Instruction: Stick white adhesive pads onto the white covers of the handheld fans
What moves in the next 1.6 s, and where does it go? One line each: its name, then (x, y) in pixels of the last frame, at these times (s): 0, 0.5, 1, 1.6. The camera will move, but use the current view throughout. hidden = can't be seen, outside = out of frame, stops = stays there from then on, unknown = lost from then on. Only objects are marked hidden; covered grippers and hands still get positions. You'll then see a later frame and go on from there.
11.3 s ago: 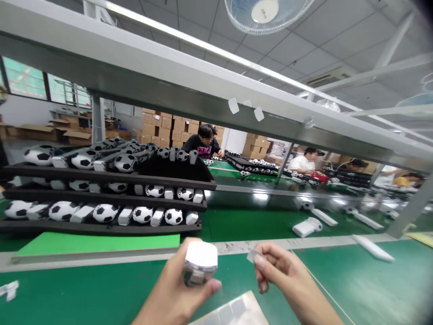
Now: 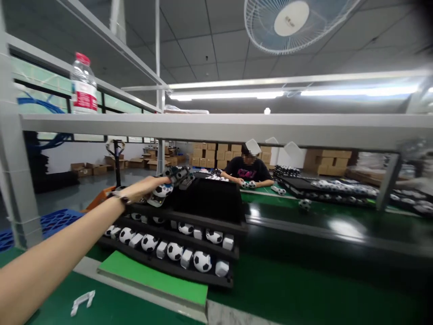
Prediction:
white soccer-ball handheld fan: (173, 176) (198, 210) (244, 273) (239, 267)

